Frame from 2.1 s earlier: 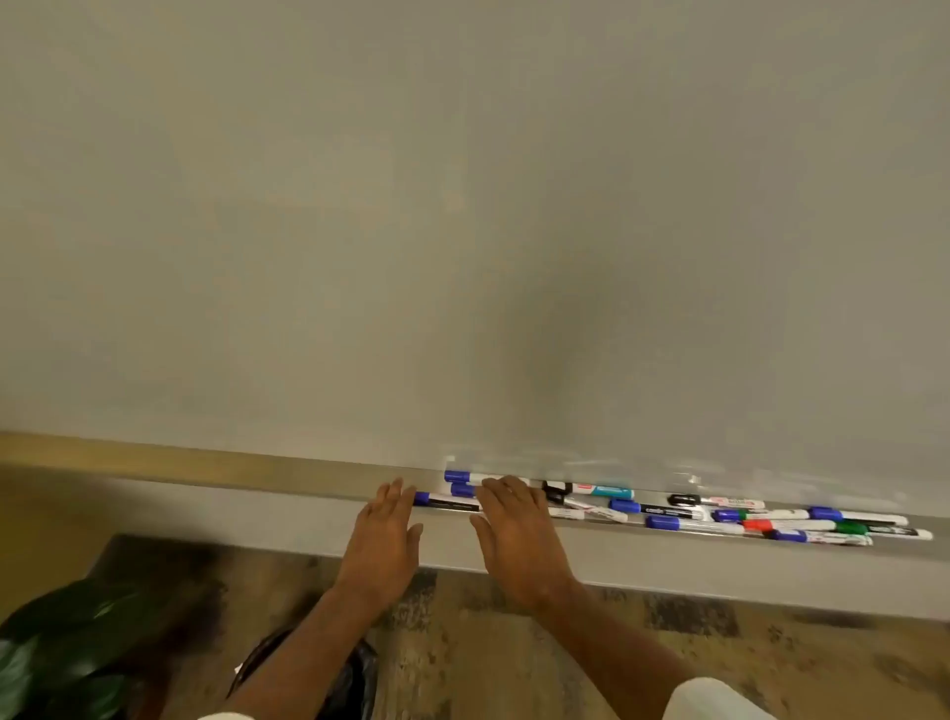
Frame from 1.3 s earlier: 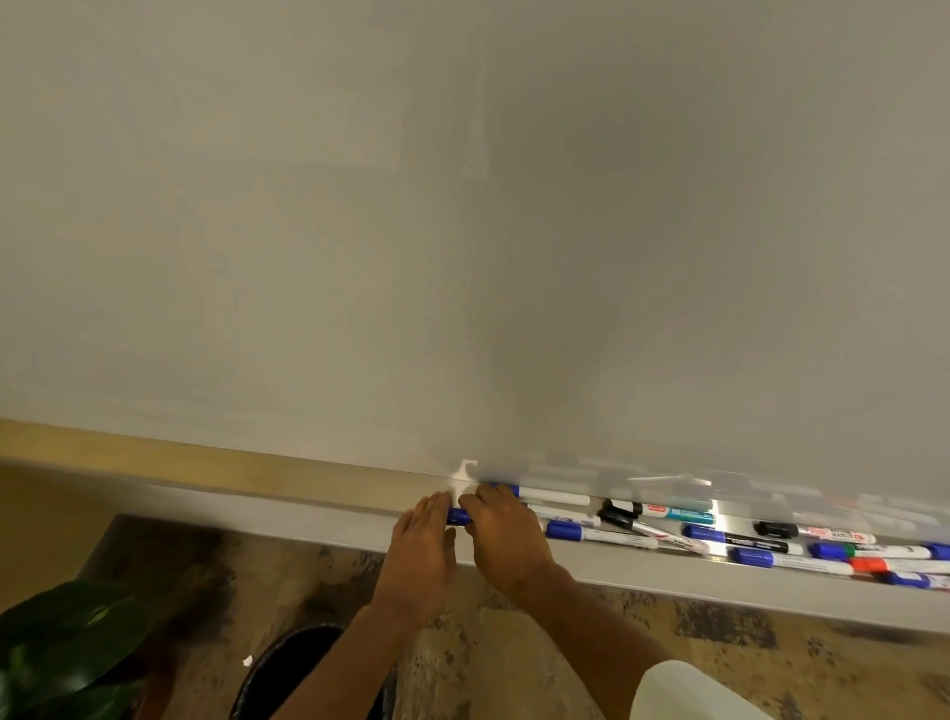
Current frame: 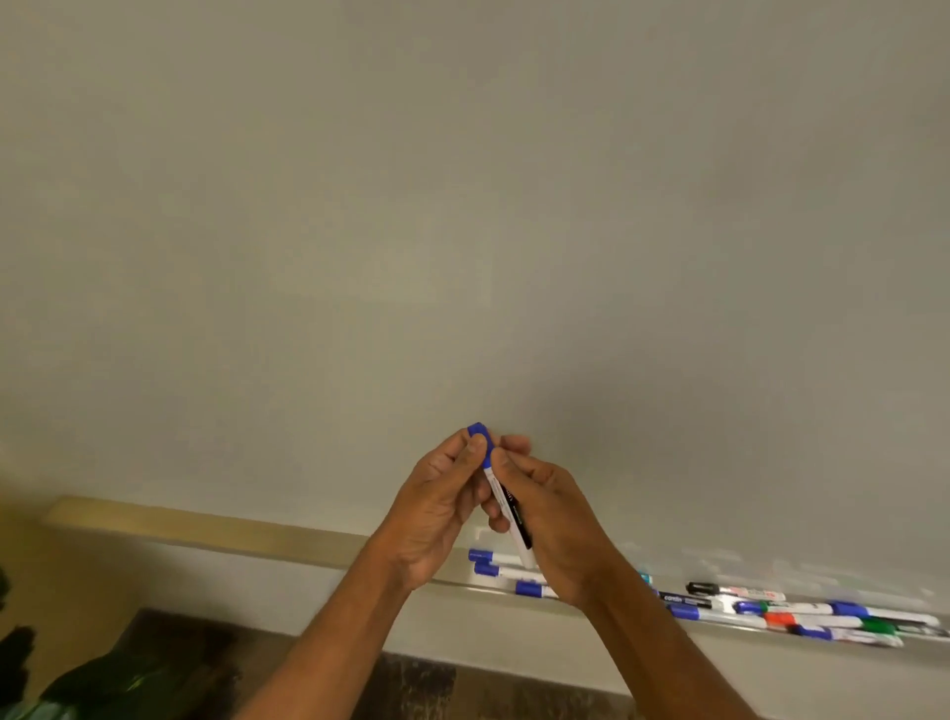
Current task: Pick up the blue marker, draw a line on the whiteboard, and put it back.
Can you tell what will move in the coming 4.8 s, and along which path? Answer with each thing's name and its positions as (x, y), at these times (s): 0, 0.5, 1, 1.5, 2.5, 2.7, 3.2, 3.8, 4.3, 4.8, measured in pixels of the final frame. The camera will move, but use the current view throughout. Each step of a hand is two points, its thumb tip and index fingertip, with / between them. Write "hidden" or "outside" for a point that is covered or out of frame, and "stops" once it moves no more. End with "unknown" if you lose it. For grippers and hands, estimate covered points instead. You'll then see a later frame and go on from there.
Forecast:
blue marker with black label: (503, 491) (607, 432) (822, 321) outside outside (946, 57) (912, 188) (840, 207) (781, 235) (751, 290)
left hand: (483, 438)/(509, 449) (598, 358)/(627, 374) (634, 128)/(654, 122) outside outside outside outside (726, 41)/(746, 8) (761, 108)/(793, 73) (749, 196)/(772, 162)
right hand: (499, 452)/(474, 480) (613, 371)/(586, 437) (868, 259)/(857, 205) outside outside outside outside outside/(941, 79) outside/(914, 121) (921, 268)/(872, 237)

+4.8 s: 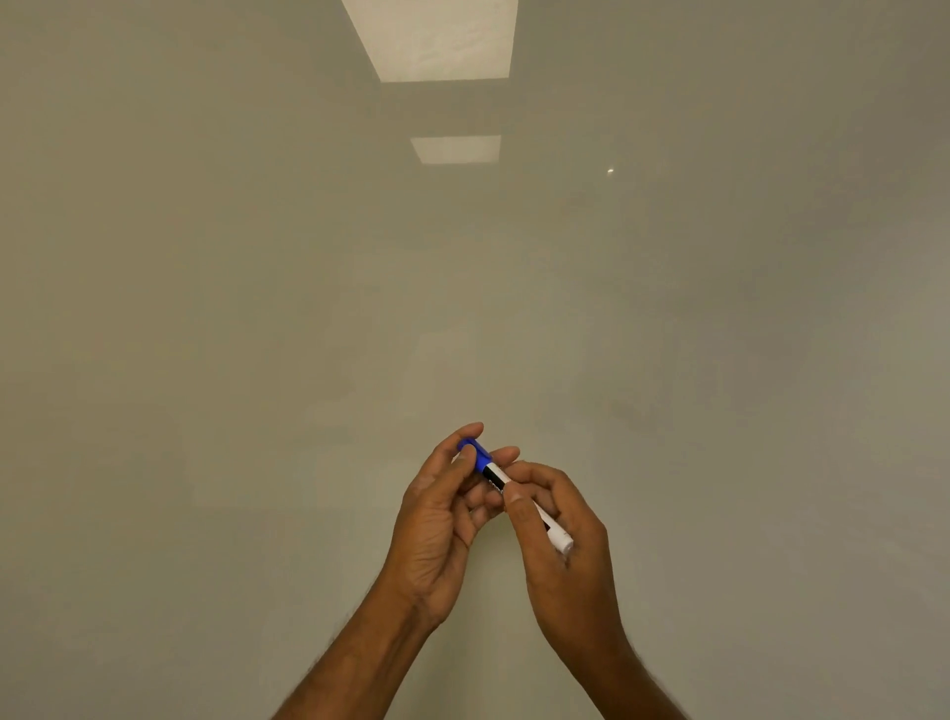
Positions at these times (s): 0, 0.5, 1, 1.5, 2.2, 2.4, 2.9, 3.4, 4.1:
blue marker with black label: (517, 496) (476, 581) (388, 706) outside outside outside outside stops
left hand: (465, 451)/(481, 431) (438, 568)/(450, 539) outside/(273, 685) outside outside outside outside outside outside
right hand: (514, 495)/(505, 478) (489, 611)/(489, 589) outside outside outside outside outside outside outside

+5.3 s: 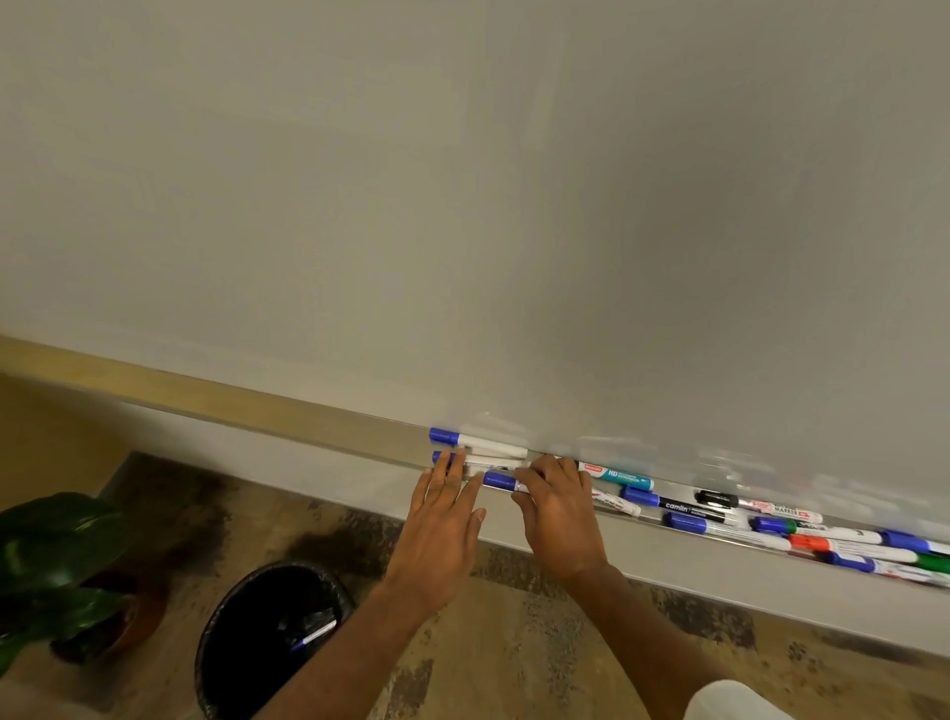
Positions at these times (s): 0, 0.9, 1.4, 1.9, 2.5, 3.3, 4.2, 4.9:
blue marker with white barrel: (517, 485) (532, 421) (654, 325) hidden hidden hidden hidden hidden
left hand: (490, 504)/(477, 457) (486, 410)/(500, 390) (620, 258)/(652, 257) unknown
right hand: (516, 505)/(518, 478) (525, 425)/(532, 406) (656, 321)/(653, 284) unknown

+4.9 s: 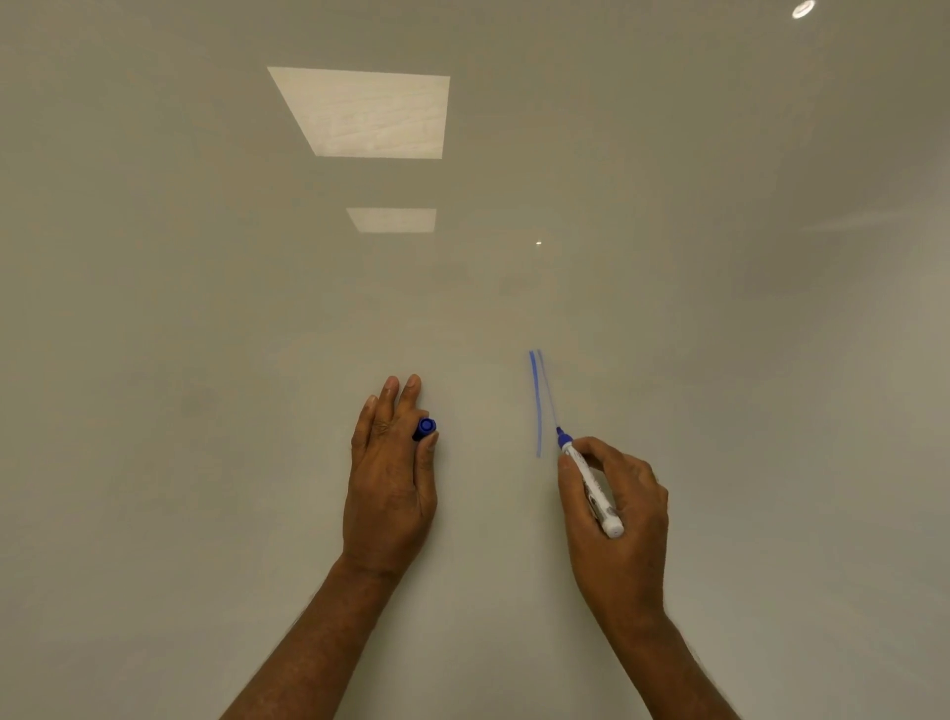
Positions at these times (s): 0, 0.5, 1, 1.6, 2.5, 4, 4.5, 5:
blue marker with white barrel: (591, 484) (622, 568) (588, 628) (553, 661) outside outside outside outside
left hand: (423, 431)/(411, 384) (431, 459)/(439, 439) (462, 515)/(478, 480) (464, 589)/(487, 556) outside outside outside outside
right hand: (575, 467)/(571, 447) (579, 553)/(578, 533) (582, 619)/(539, 557) (549, 651)/(516, 618) outside outside outside outside

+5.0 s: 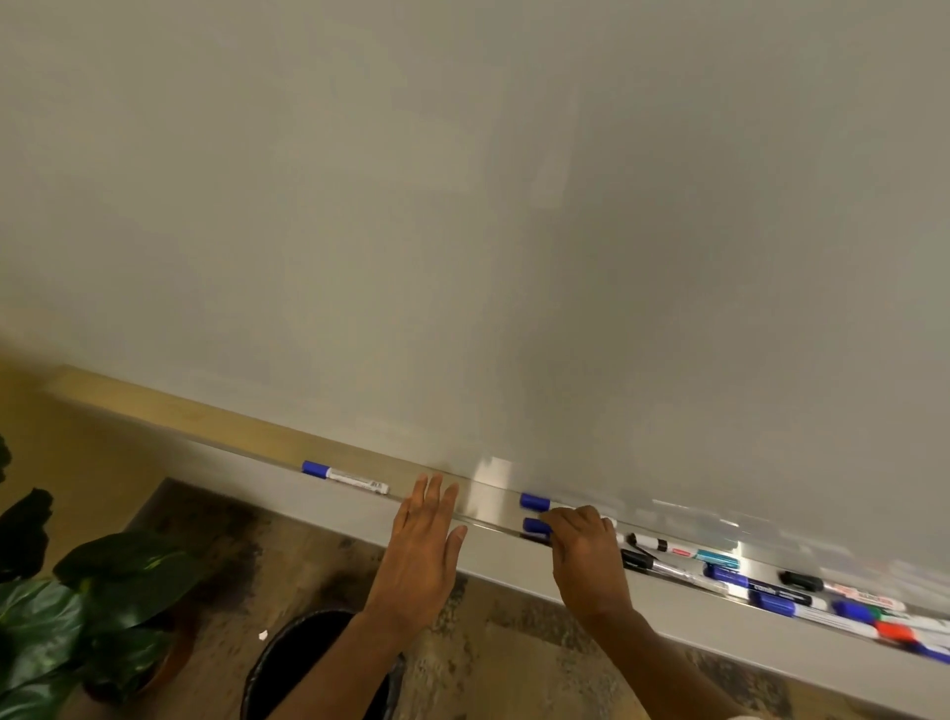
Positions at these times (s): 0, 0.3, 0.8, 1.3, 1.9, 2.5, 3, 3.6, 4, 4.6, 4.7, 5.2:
blue marker with white barrel: (546, 530) (554, 529) (596, 478) outside hidden hidden hidden hidden hidden hidden hidden hidden
left hand: (462, 527)/(452, 480) (491, 522)/(476, 488) (572, 458)/(579, 438) outside unknown
right hand: (550, 551)/(541, 529) (552, 556)/(543, 525) (591, 474)/(592, 456) outside unknown

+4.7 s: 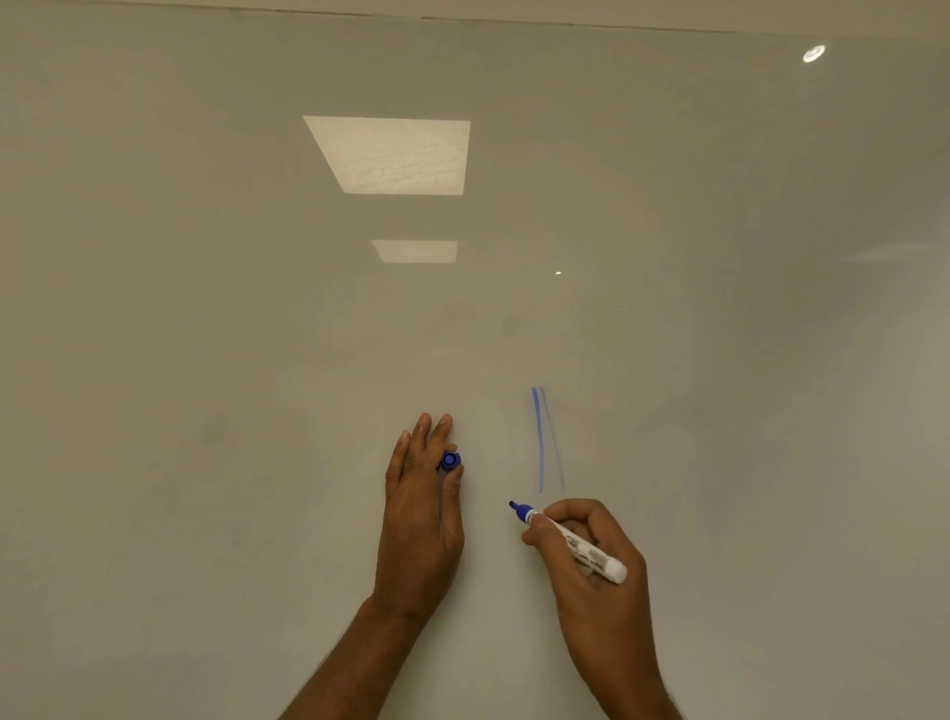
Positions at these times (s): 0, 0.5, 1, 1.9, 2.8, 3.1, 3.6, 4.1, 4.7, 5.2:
blue marker with white barrel: (570, 543) (512, 608) (431, 645) outside outside outside hidden hidden hidden hidden
left hand: (452, 468)/(438, 422) (408, 505)/(423, 476) (385, 561)/(413, 533) outside outside outside unknown
right hand: (534, 529)/(540, 534) (523, 589)/(490, 556) (471, 622)/(439, 592) outside outside outside unknown

